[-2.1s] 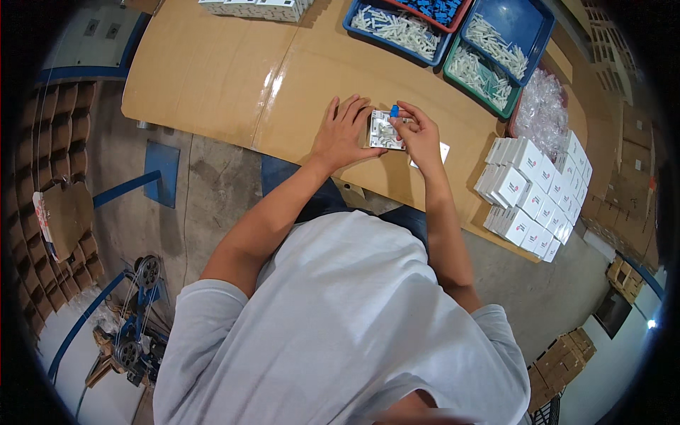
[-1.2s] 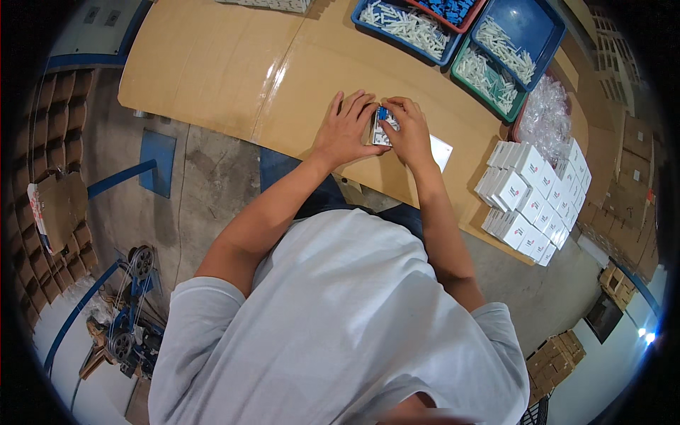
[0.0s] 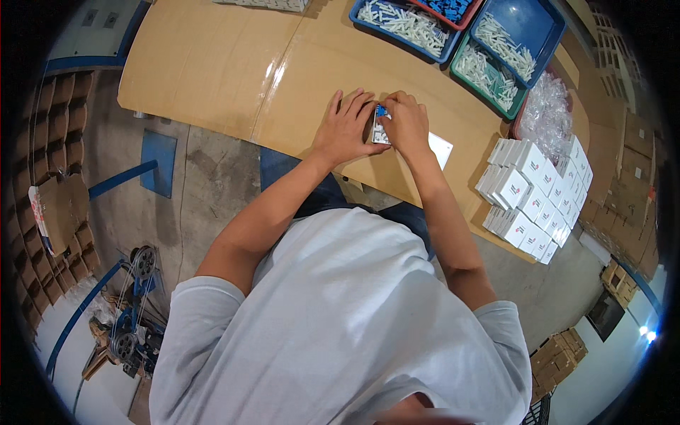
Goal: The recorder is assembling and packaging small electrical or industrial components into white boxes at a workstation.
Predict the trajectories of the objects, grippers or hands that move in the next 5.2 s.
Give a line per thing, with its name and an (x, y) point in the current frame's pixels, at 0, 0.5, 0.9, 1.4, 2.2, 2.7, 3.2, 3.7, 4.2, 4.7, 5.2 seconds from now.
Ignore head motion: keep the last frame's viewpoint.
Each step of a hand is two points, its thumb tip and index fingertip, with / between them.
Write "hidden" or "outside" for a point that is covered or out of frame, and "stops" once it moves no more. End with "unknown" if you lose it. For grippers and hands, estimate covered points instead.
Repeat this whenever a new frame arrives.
white plastic lid with logo: (439, 150) (439, 150) (439, 150) (433, 156) (437, 157) (468, 143) (480, 141) (463, 109) (517, 178) (519, 168) (499, 149)
right hand: (383, 119)/(382, 105) (402, 122)/(406, 103) (434, 162)/(450, 140) (425, 167)/(448, 139) (427, 166)/(454, 142) (461, 151)/(474, 134) (482, 137)/(477, 131) (442, 115)/(465, 107) (472, 188)/(478, 119) (508, 167)/(476, 118) (506, 144)/(474, 116)

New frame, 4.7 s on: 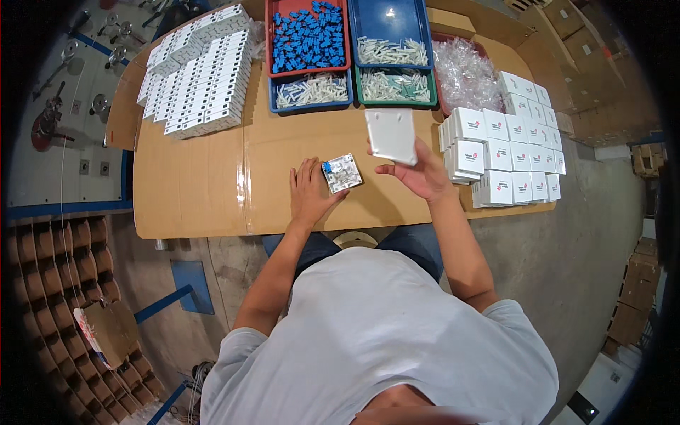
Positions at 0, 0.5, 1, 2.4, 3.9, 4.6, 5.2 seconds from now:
small blue connector: (327, 168) (327, 168) (327, 168) (318, 146) hidden hidden hidden
white plastic box base: (342, 173) (342, 173) (342, 173) (297, 155) (313, 170) (318, 167) (320, 169)
white plastic lid with logo: (391, 135) (399, 133) (388, 150) (386, 159) (339, 168) stops
right hand: (422, 141)/(383, 125) (427, 125)/(390, 124) (406, 136)/(385, 135) (403, 142)/(378, 140) (330, 202)/(335, 144) (334, 199)/(341, 142) (335, 202)/(334, 148)

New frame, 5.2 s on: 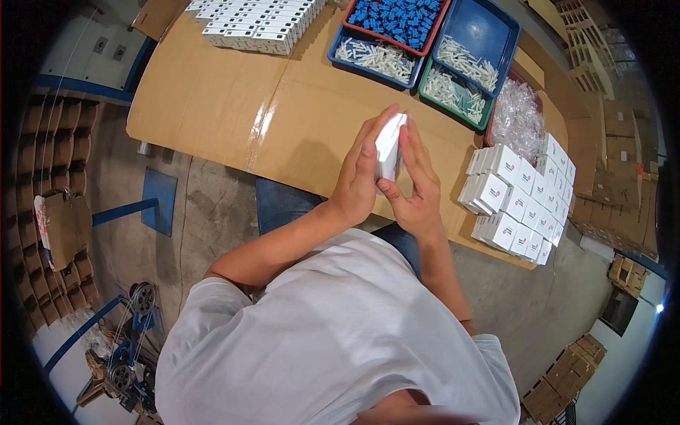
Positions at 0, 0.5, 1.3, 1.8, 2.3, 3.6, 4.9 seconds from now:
white plastic box base: (386, 142) (379, 138) (418, 144) (416, 145) (416, 163) (407, 158) (408, 153)
white plastic lid with logo: (395, 148) (394, 154) (420, 156) (414, 161) (412, 175) (404, 169) (400, 169)
left hand: (372, 139)/(393, 109) (390, 144)/(391, 107) (399, 160)/(400, 132) (408, 164)/(400, 120) (399, 175)/(402, 149) (395, 169)/(392, 135) (392, 157)/(391, 137)
right hand: (374, 180)/(400, 127) (388, 169)/(415, 117) (425, 158)/(435, 125) (426, 170)/(433, 142) (409, 186)/(423, 153) (407, 181)/(418, 151) (409, 172)/(416, 152)

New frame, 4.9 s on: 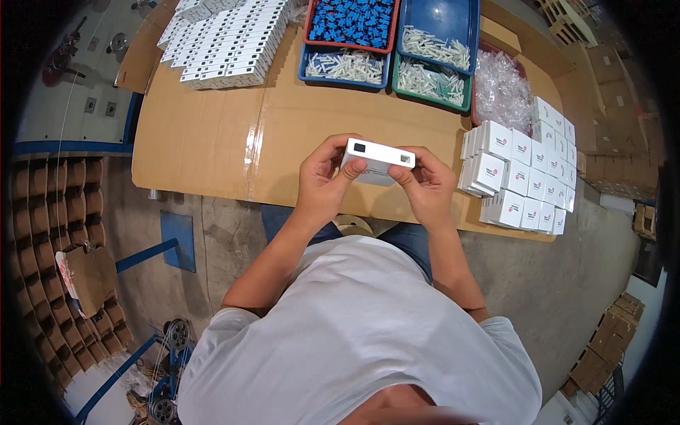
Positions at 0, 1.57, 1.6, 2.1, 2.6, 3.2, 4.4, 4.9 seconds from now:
white plastic box base: (380, 154) (382, 156) (382, 157) (378, 158) (370, 143) (368, 142) (300, 36) outside
white plastic lid with logo: (376, 171) (375, 155) (375, 156) (371, 157) (364, 145) (362, 144) hidden hidden
left hand: (364, 162)/(361, 142) (378, 157)/(381, 138) (381, 160)/(381, 137) (384, 171)/(377, 133) (377, 158)/(360, 120) (365, 139)/(361, 134) (278, 137)/(264, 128) (283, 139)/(268, 130)
right hand: (386, 172)/(390, 151) (377, 191)/(392, 117) (376, 193)/(392, 117) (376, 190)/(381, 122) (374, 182)/(377, 134) (372, 184)/(376, 137) (321, 45)/(326, 33) outside

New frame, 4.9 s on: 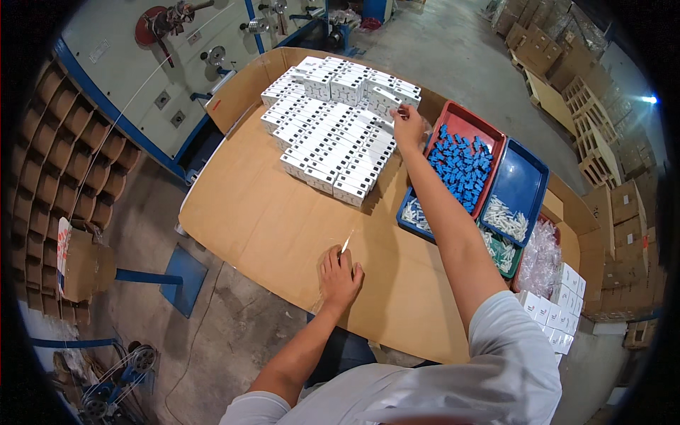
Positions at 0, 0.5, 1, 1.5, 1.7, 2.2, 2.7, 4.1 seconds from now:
white plastic box base: (384, 100) (357, 91) (343, 95) (343, 93) (341, 95) (341, 95) (341, 95) hidden
left hand: (357, 265)/(346, 251) (358, 266)/(346, 253) (359, 266)/(347, 253) (359, 267)/(347, 253) (359, 267)/(347, 253) (358, 266)/(346, 252) (357, 264)/(345, 251) (407, 320)/(403, 304)
right hand: (391, 111)/(399, 108) (362, 97)/(370, 94) (348, 100)/(355, 100) (343, 100)/(359, 96) (340, 98)/(360, 95) (339, 98)/(359, 94) (352, 145)/(354, 140) (406, 328)/(409, 323)

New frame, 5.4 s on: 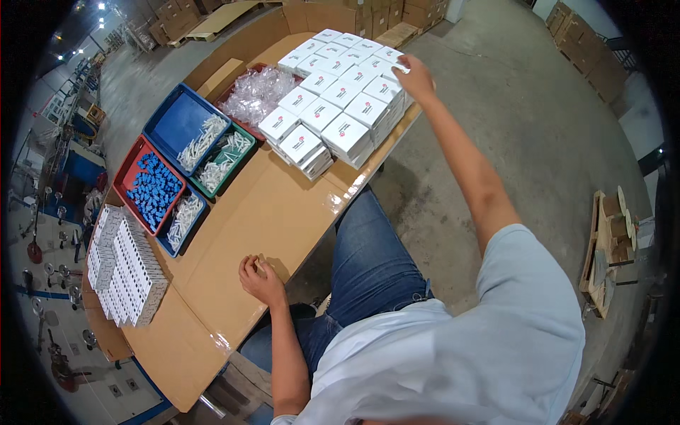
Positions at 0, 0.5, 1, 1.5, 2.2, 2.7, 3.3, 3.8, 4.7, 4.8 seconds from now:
closed white box with logo: (397, 70) (397, 76) (416, 67) (433, 134) (317, 171) (251, 270) (247, 272) (249, 265) (240, 280) (239, 281)
left hand: (261, 262)/(255, 259) (261, 264)/(256, 261) (262, 262)/(258, 259) (270, 256)/(264, 249) (302, 231)/(278, 209) (269, 278)/(218, 266) (278, 279)/(217, 268) (245, 297)/(213, 264) (231, 286)/(212, 270) (215, 288)/(223, 264)
right hand: (392, 67)/(398, 58) (396, 75)/(406, 80) (424, 60)/(422, 67) (446, 125)/(434, 125) (327, 151)/(307, 157) (244, 247)/(241, 257) (245, 254)/(239, 257) (260, 272)/(233, 250) (260, 289)/(233, 273) (260, 294)/(232, 276)

